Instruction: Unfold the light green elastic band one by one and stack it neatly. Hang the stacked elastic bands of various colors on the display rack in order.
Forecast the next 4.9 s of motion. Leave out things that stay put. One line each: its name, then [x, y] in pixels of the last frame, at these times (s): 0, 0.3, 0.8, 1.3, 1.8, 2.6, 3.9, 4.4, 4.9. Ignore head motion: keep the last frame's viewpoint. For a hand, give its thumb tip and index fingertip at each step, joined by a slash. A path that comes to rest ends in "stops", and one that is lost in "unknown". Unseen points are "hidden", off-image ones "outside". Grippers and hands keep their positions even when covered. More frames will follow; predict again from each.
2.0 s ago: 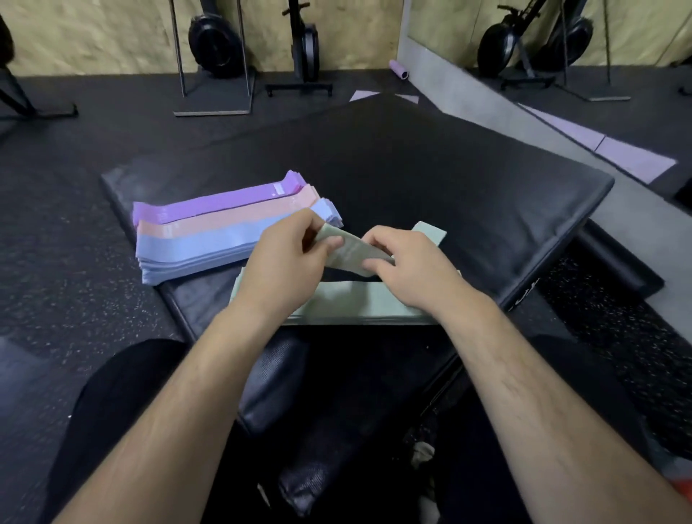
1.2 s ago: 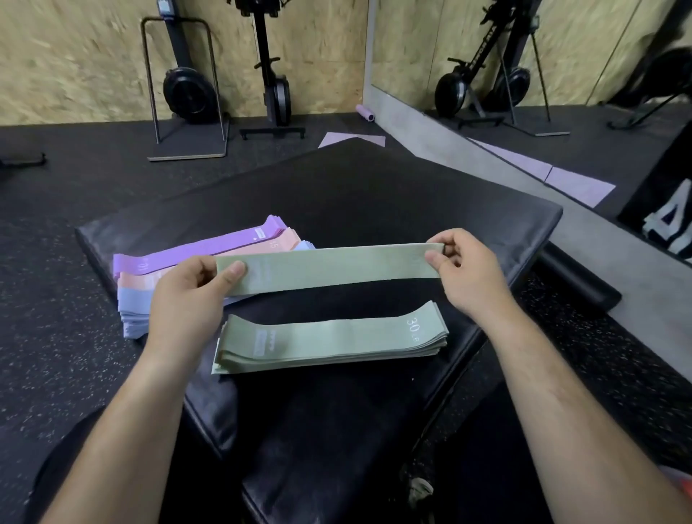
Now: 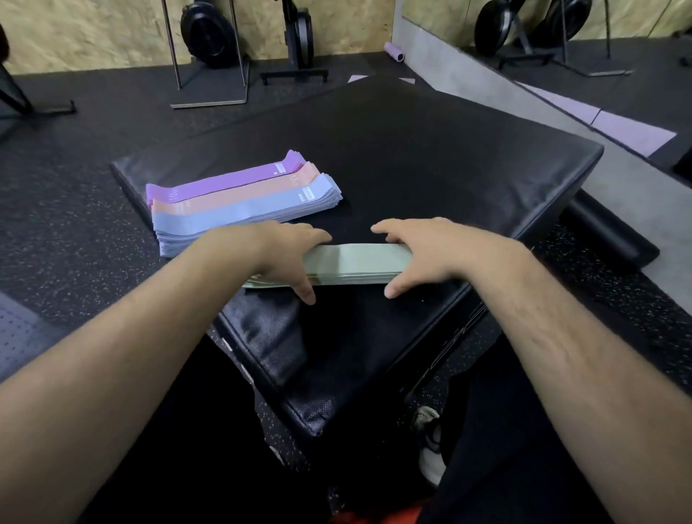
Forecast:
stack of light green elastic bands: [351, 265] [350, 265] [352, 263] [355, 269] [354, 278] [256, 225] outside outside outside
left hand: [314, 302]/[329, 238] [304, 295]/[312, 254] [324, 272]/[312, 256] [327, 289]/[313, 251] [302, 301]/[302, 269] [129, 268]/[148, 228] outside outside outside
right hand: [386, 294]/[374, 229] [400, 291]/[387, 256] [388, 272]/[391, 260] [387, 287]/[394, 255] [399, 299]/[402, 273] [336, 203]/[278, 156] outside outside outside

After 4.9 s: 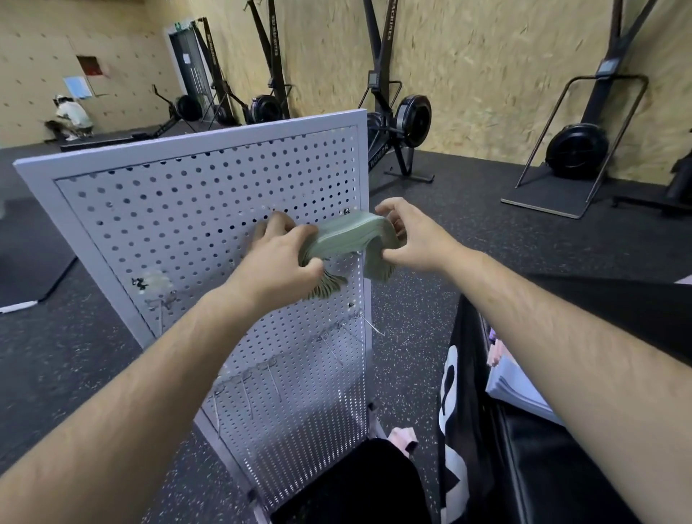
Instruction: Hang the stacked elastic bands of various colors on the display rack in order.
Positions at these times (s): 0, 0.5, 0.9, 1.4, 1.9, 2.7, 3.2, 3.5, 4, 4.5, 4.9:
stack of light blue elastic bands: [521, 391] [521, 391] [521, 391] [521, 391] [521, 391] [535, 387] [560, 400] [544, 405] [624, 437] [600, 376] [501, 366]
left hand: [317, 254]/[316, 225] [319, 242]/[315, 229] [320, 236]/[318, 230] [469, 342]/[463, 318] [640, 463]/[646, 436] [658, 438]/[655, 417] [652, 456]/[663, 442] [628, 469]/[650, 450] [630, 462]/[628, 432] [585, 430]/[585, 395] [466, 437]/[465, 398]
right hand: [385, 251]/[375, 215] [385, 225]/[371, 214] [379, 229]/[367, 216] [488, 342]/[480, 317] outside outside outside [686, 485]/outside outside [677, 412]/[661, 365] [592, 383]/[552, 340]

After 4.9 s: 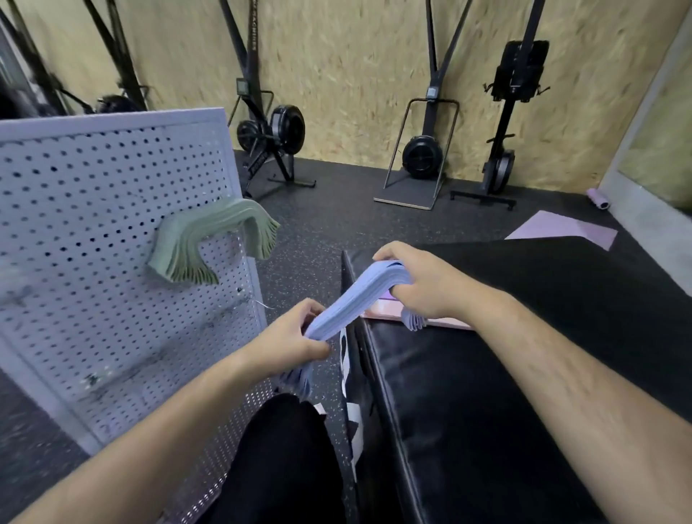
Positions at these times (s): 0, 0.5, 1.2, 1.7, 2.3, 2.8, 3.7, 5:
stack of light blue elastic bands: [355, 299] [223, 364] [104, 379] [124, 384] stops
stack of pink elastic bands: [389, 310] [389, 310] [389, 310] [389, 310] [389, 310] [389, 310] [389, 310] [441, 283]
left hand: [330, 348]/[328, 323] [197, 396]/[196, 380] [60, 430]/[61, 389] [96, 432]/[92, 396] [93, 415]/[87, 397] [99, 412]/[97, 399] [367, 334]/[366, 318] [452, 311]/[460, 307]
right hand: [399, 288]/[376, 266] [293, 353]/[272, 345] [178, 360]/[154, 331] [183, 378]/[169, 343] [183, 375]/[161, 354] [164, 370]/[156, 358] [379, 333]/[375, 321] [483, 326]/[486, 319]

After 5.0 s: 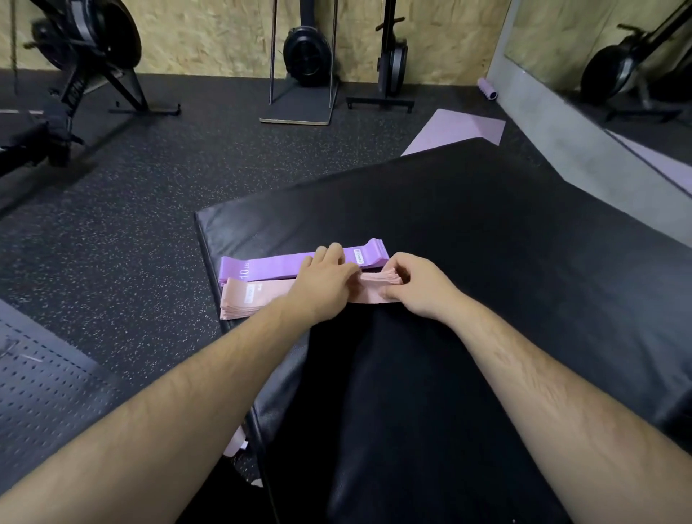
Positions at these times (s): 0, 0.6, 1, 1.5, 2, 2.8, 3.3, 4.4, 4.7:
stack of pink elastic bands: [290, 293] [353, 293] [332, 271] [280, 268] [220, 280] [141, 359] [98, 337] [81, 343] [75, 343]
left hand: [347, 279]/[356, 268] [343, 304]/[344, 282] [299, 300]/[301, 300] [215, 343]/[216, 327] [82, 381]/[82, 363] outside outside outside outside
right hand: [386, 293]/[388, 284] [371, 293]/[366, 284] [366, 279]/[358, 259] [329, 314]/[271, 301] [154, 393]/[171, 348] [63, 415]/[40, 382] [40, 363]/[18, 345] [59, 358]/[21, 346] [55, 339]/[16, 341]

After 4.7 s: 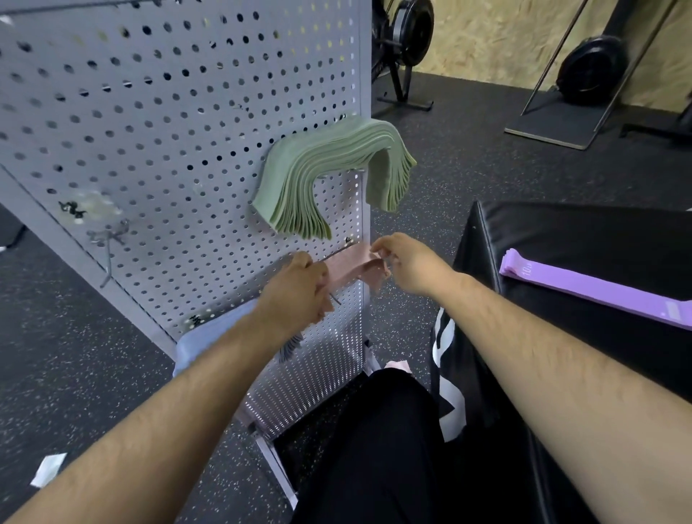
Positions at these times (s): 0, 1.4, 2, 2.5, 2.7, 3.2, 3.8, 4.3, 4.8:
stack of pink elastic bands: [348, 264] [337, 283] stops
single pink elastic band: [398, 366] [396, 397] [395, 380] [437, 353] [454, 312] [427, 327] [374, 289] [350, 268] [341, 260]
left hand: [327, 283]/[325, 276] [421, 355]/[417, 347] [405, 396]/[407, 404] [446, 325]/[449, 322] [469, 315]/[479, 304] [410, 297]/[410, 283] [289, 294]/[293, 297] [273, 279]/[284, 279] [260, 277]/[275, 267]
right hand: [396, 258]/[374, 248] [464, 319]/[454, 311] [458, 325]/[454, 318] [471, 328]/[454, 311] [460, 330]/[460, 283] [419, 326]/[412, 324] [450, 313]/[452, 306] [421, 238]/[428, 216] [399, 232]/[403, 220]

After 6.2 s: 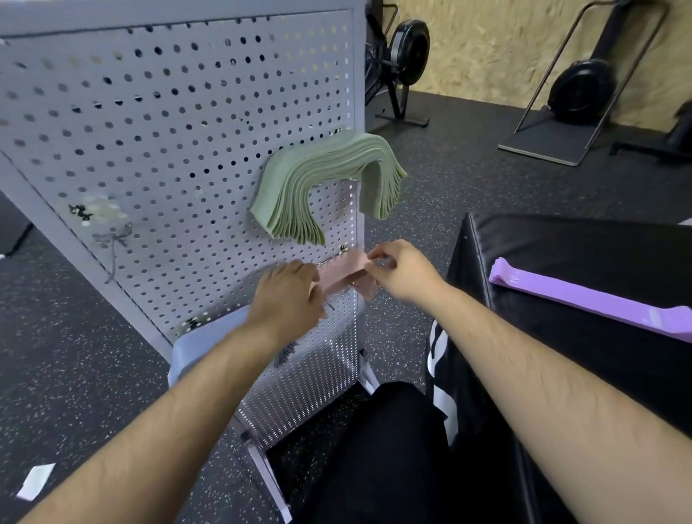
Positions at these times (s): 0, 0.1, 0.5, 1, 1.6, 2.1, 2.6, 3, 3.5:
single pink elastic band: [341, 266] [357, 261] hidden hidden hidden hidden hidden hidden hidden
stack of purple elastic bands: [592, 300] [592, 300] [592, 300] [592, 300] [622, 291] [491, 275] [56, 233] [101, 246] [126, 278]
left hand: [316, 283]/[315, 283] [347, 281]/[343, 280] [512, 287]/[506, 283] [561, 294]/[570, 287] [591, 289]/[596, 276] [480, 335]/[482, 262] outside/[19, 235] [64, 282]/[81, 239] [103, 294]/[103, 240]
right hand: [367, 263]/[369, 259] [380, 267]/[379, 263] [541, 287]/[530, 281] [610, 311]/[609, 289] [633, 305]/[646, 294] [515, 303]/[531, 262] [159, 251]/[120, 219] [166, 250]/[130, 231] [153, 288]/[132, 255]

